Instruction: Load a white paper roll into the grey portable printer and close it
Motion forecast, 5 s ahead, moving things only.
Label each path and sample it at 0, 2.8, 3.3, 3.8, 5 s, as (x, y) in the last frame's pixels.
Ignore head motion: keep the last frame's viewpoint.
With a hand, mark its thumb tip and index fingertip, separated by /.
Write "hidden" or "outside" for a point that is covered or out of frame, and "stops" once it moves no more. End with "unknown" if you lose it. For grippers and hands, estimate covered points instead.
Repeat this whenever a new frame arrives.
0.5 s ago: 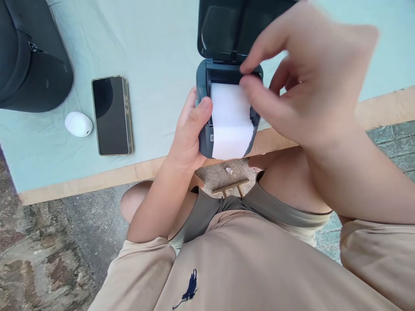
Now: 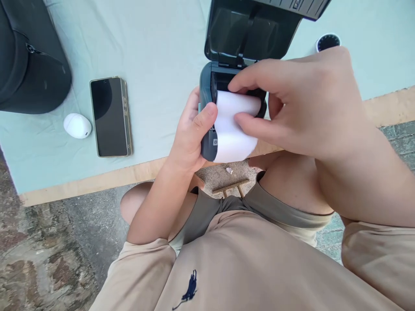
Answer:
grey portable printer: (232, 104) (228, 102) (225, 106) (219, 95) (229, 100)
white paper roll with wide black core: (328, 44) (252, 84) (229, 98) (224, 100) (232, 111)
left hand: (213, 99)/(217, 88) (212, 90)/(217, 84) (211, 95)/(213, 83) (210, 104)/(205, 86) (230, 135)/(213, 80)
right hand: (245, 115)/(240, 98) (251, 91)/(248, 88) (242, 96)/(235, 98) (231, 134)/(228, 128) unknown

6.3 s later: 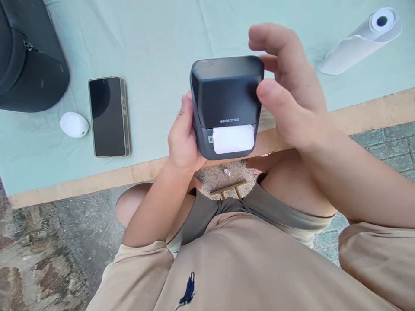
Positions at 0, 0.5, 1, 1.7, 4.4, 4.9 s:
white paper roll with wide black core: (233, 138) (225, 127) (230, 101) (348, 49) (285, 75) (285, 75)
left hand: (187, 91)/(222, 78) (183, 86)/(224, 84) (212, 101)/(219, 85) (203, 98)/(216, 88) (192, 88)/(229, 86) (195, 88)/(231, 85)
right hand: (255, 91)/(240, 42) (248, 101)/(254, 30) (243, 99)/(235, 83) (356, 16)/(312, 7) unknown

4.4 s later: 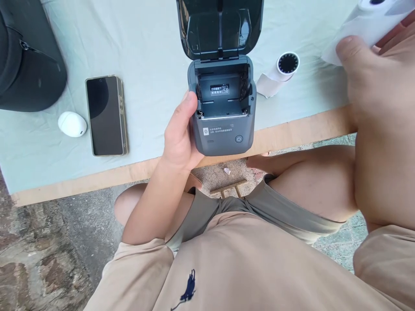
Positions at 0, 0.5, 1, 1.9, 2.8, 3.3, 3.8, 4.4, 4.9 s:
grey portable printer: (222, 99) (223, 99) (220, 104) (223, 102) (218, 97) (225, 100) (223, 107) stops
white paper roll with narrow core: hidden hidden hidden (226, 98) (221, 106) (230, 112) (227, 141) (226, 146) (227, 141)
left hand: (186, 86)/(223, 85) (189, 87)/(225, 83) (202, 94)/(213, 80) (205, 98)/(210, 81) (218, 117)/(206, 87) (227, 136)/(210, 78) (188, 98)/(203, 74) (207, 109)/(204, 68) (183, 89)/(204, 64)

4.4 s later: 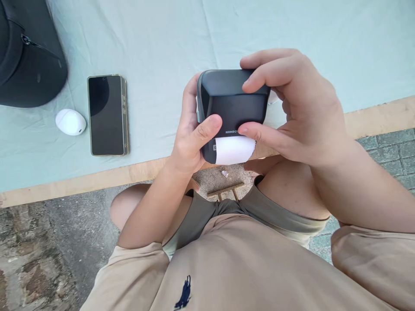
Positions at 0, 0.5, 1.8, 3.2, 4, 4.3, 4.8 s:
grey portable printer: (232, 114) (231, 111) (234, 110) stops
white paper roll with narrow core: (234, 149) (233, 145) (236, 110) (376, 44) (352, 54) stops
white paper roll with wide black core: (274, 98) (274, 98) (274, 98) (274, 98) (274, 98) (282, 82) (308, 73)
left hand: (218, 112)/(213, 73) (192, 92)/(214, 69) (211, 97)/(228, 81) (214, 95)/(229, 75) (215, 96)/(231, 77) (213, 97)/(230, 78) (216, 102)/(229, 76)
right hand: (245, 131)/(239, 94) (249, 127)/(241, 86) (251, 114)/(250, 98) (346, 60)/(364, 37) (308, 94)/(338, 33) (273, 102)/(267, 68) (305, 65)/(297, 45)

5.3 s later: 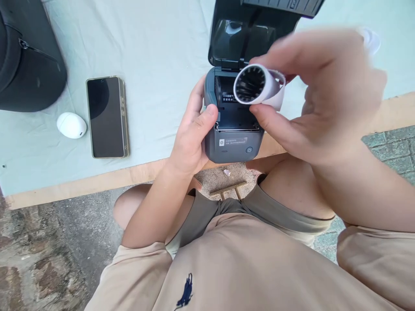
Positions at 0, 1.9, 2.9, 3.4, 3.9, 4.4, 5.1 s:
white paper roll with wide black core: (259, 86) (234, 119) (241, 146) (237, 148) (236, 145) (228, 143) (234, 109)
left hand: (213, 105)/(222, 77) (232, 131)/(212, 76) (231, 145)/(212, 75) (217, 110)/(221, 81) (188, 92)/(224, 75) (190, 91)/(218, 87) (212, 100)/(227, 85)
right hand: (259, 109)/(254, 63) (265, 104)/(265, 60) (248, 126)/(243, 70) (247, 128)/(241, 68) unknown

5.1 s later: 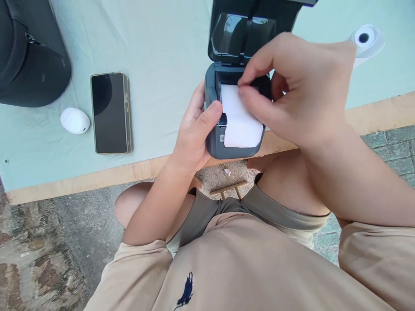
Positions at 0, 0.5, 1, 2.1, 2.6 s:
white paper roll with narrow core: (365, 43) (365, 43) (365, 43) (344, 52) hidden
white paper roll with wide black core: (239, 104) (256, 96) (316, 75) (283, 83) (283, 83)
left hand: (218, 94)/(232, 79) (223, 97)/(234, 83) (214, 91)/(229, 66) (214, 90)/(229, 76) (215, 91)/(227, 73)
right hand: (250, 89)/(246, 83) (259, 117)/(260, 80) (296, 82)/(299, 64) (324, 65)/(353, 5) unknown

